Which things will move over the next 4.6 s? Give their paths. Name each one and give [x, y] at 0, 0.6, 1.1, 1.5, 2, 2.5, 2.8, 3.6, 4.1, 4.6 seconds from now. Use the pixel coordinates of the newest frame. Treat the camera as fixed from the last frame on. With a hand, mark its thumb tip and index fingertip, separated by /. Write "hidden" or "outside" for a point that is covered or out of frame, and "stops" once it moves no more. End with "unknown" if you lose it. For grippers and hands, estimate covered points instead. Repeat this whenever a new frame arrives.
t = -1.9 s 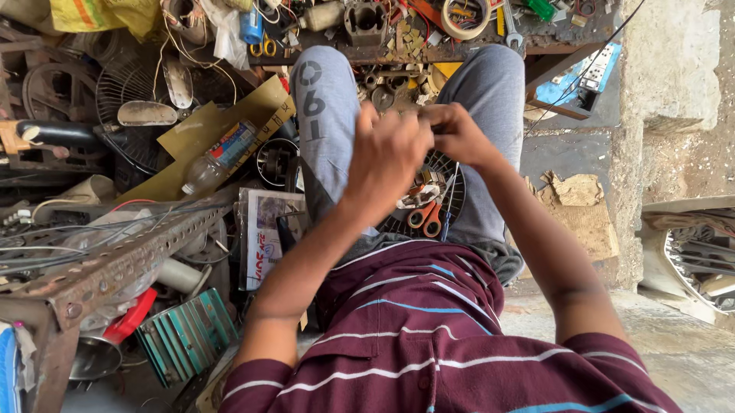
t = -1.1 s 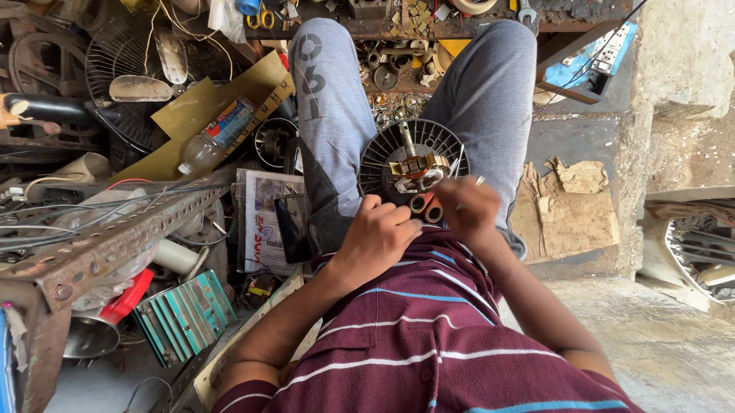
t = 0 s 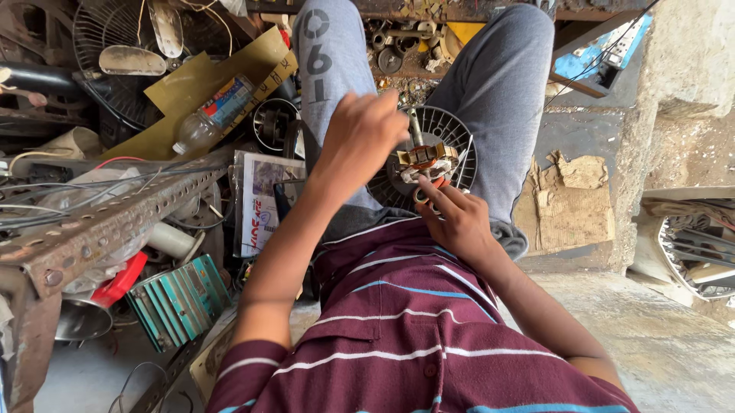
fan motor stator with copper winding: [426, 161] [425, 162] [417, 159] [424, 168] [438, 169] [446, 168] [445, 164] [443, 169] stops
left hand: [405, 132]/[392, 133] [410, 108]/[398, 108] [407, 108]/[398, 113] [407, 111]/[398, 115] [419, 93]/[409, 90] [466, 222]/[471, 196] [476, 211]/[474, 173] [444, 243]/[438, 238] [427, 222]/[447, 195] [416, 181]/[405, 182]
right hand: [422, 206]/[423, 180] [449, 174]/[445, 149] [416, 184]/[430, 147] [446, 185]/[467, 161] [459, 145]/[430, 154] [469, 145]/[444, 139] [474, 132]/[443, 129] [451, 187]/[444, 181] [449, 135]/[448, 134] [444, 206]/[445, 186]

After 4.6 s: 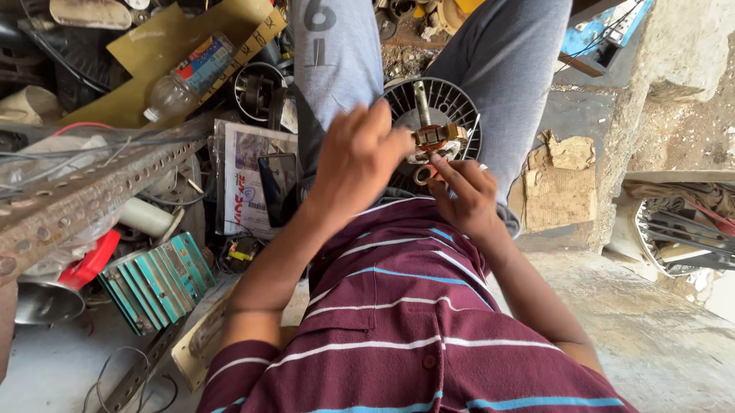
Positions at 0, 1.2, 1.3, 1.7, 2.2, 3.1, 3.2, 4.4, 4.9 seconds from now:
left hand: [407, 150]/[396, 151] [412, 119]/[399, 121] [418, 79]/[407, 83] [452, 82]/[445, 70] [449, 84]/[444, 83] [432, 68]/[421, 69] [436, 47]/[425, 47] [433, 28]/[425, 25] [425, 207]/[423, 207]
right hand: [432, 179]/[435, 157] [424, 181]/[428, 158] [426, 179]/[430, 164] [429, 81]/[426, 71] [438, 103]/[431, 94] [432, 179]/[433, 160] [433, 175]/[434, 162] [444, 126]/[460, 132] [456, 109]/[455, 104]

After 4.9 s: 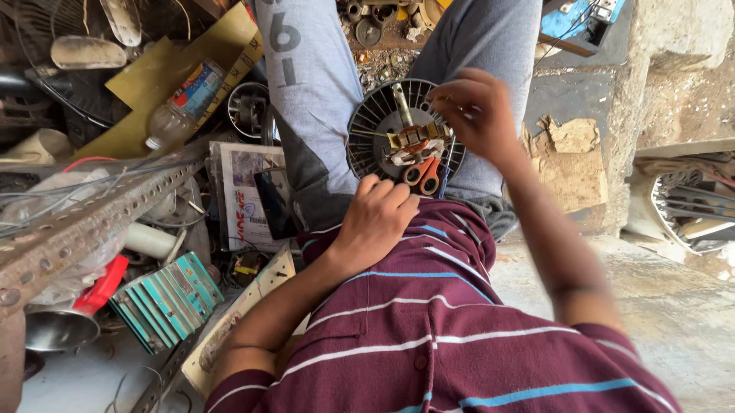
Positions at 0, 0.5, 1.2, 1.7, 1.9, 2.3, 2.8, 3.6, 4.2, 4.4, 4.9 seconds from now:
left hand: [415, 203]/[414, 204] [415, 165]/[401, 158] [395, 132]/[382, 131] [389, 27]/[381, 33] [403, 13]/[394, 21] [424, 214]/[419, 206] [415, 43]/[409, 35] [422, 181]/[422, 178] [415, 200]/[423, 189] [411, 202]/[404, 203] [412, 24]/[405, 21]
right hand: [436, 104]/[434, 99] [428, 173]/[437, 149] [417, 186]/[413, 165] [441, 124]/[452, 131] [405, 96]/[402, 83] [452, 108]/[450, 95] [441, 126]/[452, 145] [430, 171]/[433, 159] [437, 101]/[431, 95] [430, 163]/[421, 155] [415, 106]/[426, 81]

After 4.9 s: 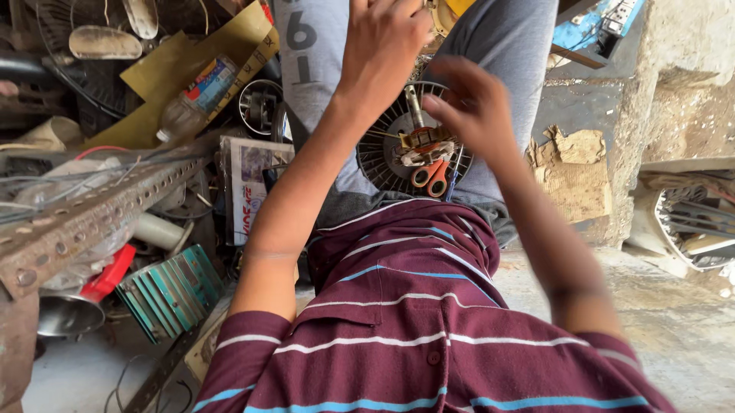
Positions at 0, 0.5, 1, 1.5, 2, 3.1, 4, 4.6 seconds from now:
left hand: [427, 25]/[421, 22] [421, 213]/[418, 196] [423, 51]/[415, 50] [423, 199]/[424, 196] [428, 190]/[432, 185] [444, 181]/[442, 179] [422, 218]/[408, 214] [411, 98]/[401, 98]
right hand: [427, 107]/[439, 83] [460, 114]/[471, 108] [441, 130]/[443, 130] [439, 108]/[439, 103] [434, 153]/[435, 138] [473, 122]/[441, 109] [472, 132]/[450, 116] [427, 186]/[424, 165]

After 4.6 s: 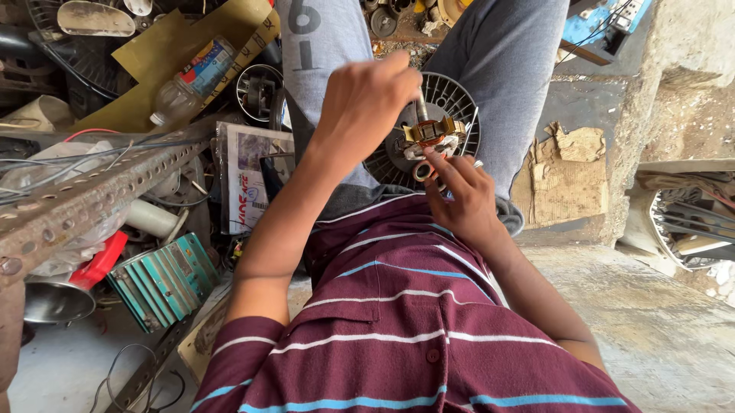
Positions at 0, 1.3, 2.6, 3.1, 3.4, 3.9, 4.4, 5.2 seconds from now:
fan motor stator with copper winding: [433, 135] [435, 140] [422, 127] [430, 154] [434, 155] [422, 139] [431, 123] [426, 135]
left hand: [414, 89]/[404, 89] [418, 72]/[403, 75] [396, 80]/[395, 88] [399, 71]/[399, 79] [404, 84]/[398, 86] [408, 83]/[397, 89] [444, 160]/[440, 159] [402, 70]/[400, 62]
right hand: [427, 180]/[425, 159] [445, 152]/[449, 147] [459, 120]/[450, 123] [448, 178]/[446, 162] [432, 186]/[436, 159] [465, 133]/[415, 128] [483, 96]/[435, 101] [424, 169]/[428, 157]

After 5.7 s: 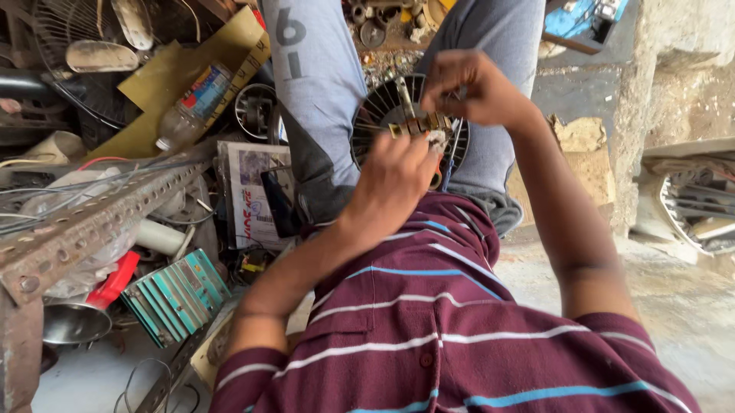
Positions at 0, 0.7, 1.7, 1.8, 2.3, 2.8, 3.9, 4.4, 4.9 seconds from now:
left hand: [430, 161]/[431, 154] [405, 82]/[391, 83] [421, 196]/[419, 186] [412, 211]/[408, 202] [414, 21]/[404, 22] [405, 204]/[401, 207] [438, 162]/[435, 149] [445, 173]/[448, 153] [405, 198]/[399, 195]
right hand: [433, 108]/[430, 108] [415, 168]/[415, 145] [441, 94]/[439, 90] [440, 133]/[436, 131] [425, 100]/[438, 79] [432, 127]/[429, 125] [418, 105]/[409, 103] [418, 104]/[418, 105] [425, 157]/[416, 146]

